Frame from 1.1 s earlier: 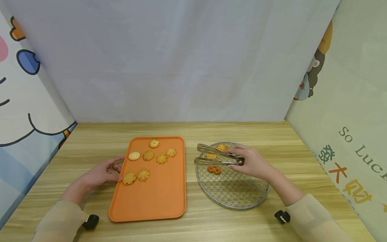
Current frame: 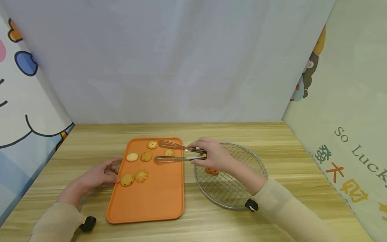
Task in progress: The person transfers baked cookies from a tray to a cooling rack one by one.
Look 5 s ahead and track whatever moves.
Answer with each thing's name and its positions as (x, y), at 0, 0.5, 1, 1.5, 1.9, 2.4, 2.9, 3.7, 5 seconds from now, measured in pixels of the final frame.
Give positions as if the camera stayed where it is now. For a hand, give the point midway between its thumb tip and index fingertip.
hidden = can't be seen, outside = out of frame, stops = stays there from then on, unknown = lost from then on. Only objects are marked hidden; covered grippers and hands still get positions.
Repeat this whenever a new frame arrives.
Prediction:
metal tongs: (183, 153) (171, 159) (168, 167) (166, 170) (164, 171) (166, 170) (169, 168) (162, 167) (182, 162)
left hand: (124, 165) (125, 165) (124, 166) (125, 165) (125, 165) (125, 165) (125, 166) (124, 166) (130, 174)
right hand: (187, 153) (176, 158) (172, 165) (167, 167) (167, 168) (169, 168) (172, 166) (166, 164) (184, 161)

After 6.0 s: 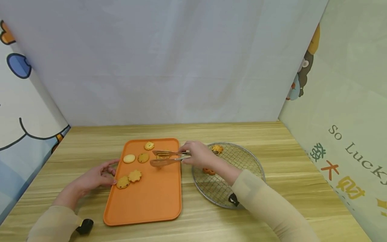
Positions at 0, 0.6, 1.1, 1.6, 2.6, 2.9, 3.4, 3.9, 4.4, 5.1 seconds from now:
metal tongs: (175, 157) (181, 155) (183, 157) (189, 152) (212, 139) (220, 139) (234, 143) (243, 148) (246, 152) (244, 156)
flower-shaped swirl cookie: (161, 159) (164, 163) (165, 166) (169, 161) (189, 146) (197, 145) (211, 147) (221, 150) (226, 154) (226, 158)
right hand: (179, 156) (184, 155) (186, 155) (192, 151) (214, 140) (222, 140) (236, 144) (244, 150) (246, 153) (245, 157)

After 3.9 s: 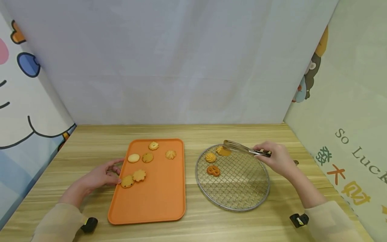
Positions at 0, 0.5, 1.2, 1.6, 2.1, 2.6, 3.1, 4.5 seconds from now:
metal tongs: (248, 150) (251, 154) (249, 158) (247, 158) (246, 155) (238, 146) (222, 139) (190, 146)
flower-shaped swirl cookie: (226, 151) (230, 156) (230, 160) (228, 164) (228, 168) stops
right hand: (248, 152) (251, 155) (249, 159) (248, 160) (246, 156) (237, 148) (222, 141) (191, 146)

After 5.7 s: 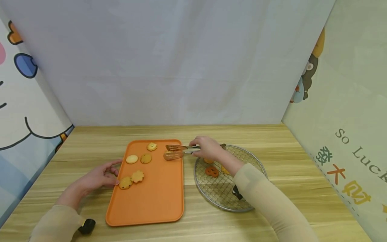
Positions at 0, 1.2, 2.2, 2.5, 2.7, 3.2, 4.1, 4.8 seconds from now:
metal tongs: (187, 150) (190, 150) (202, 145) (197, 144) (192, 143) (177, 145) (165, 154) (164, 155)
right hand: (188, 149) (193, 149) (203, 145) (200, 143) (195, 143) (180, 146) (168, 154) (167, 154)

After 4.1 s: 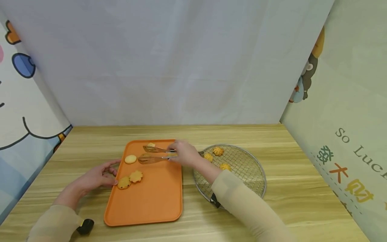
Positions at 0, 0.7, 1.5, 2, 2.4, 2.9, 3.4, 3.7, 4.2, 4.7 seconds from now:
metal tongs: (164, 154) (163, 155) (163, 154) (166, 150) (170, 146) (182, 141) (201, 138) (214, 139) (226, 151) (230, 163)
round chocolate chip cookie: (145, 159) (145, 159) (144, 157) (146, 153) (149, 150) (158, 145) (176, 140) (187, 142) (199, 151) (204, 164)
right hand: (167, 154) (166, 154) (166, 153) (169, 149) (174, 147) (186, 141) (204, 138) (215, 140) (227, 150) (229, 162)

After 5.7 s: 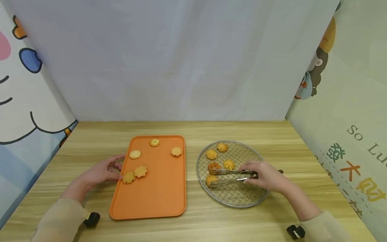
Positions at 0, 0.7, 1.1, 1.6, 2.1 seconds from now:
metal tongs: (236, 176) (236, 168) (231, 155) (218, 138) (203, 130)
right hand: (235, 173) (235, 166) (230, 154) (218, 139) (203, 130)

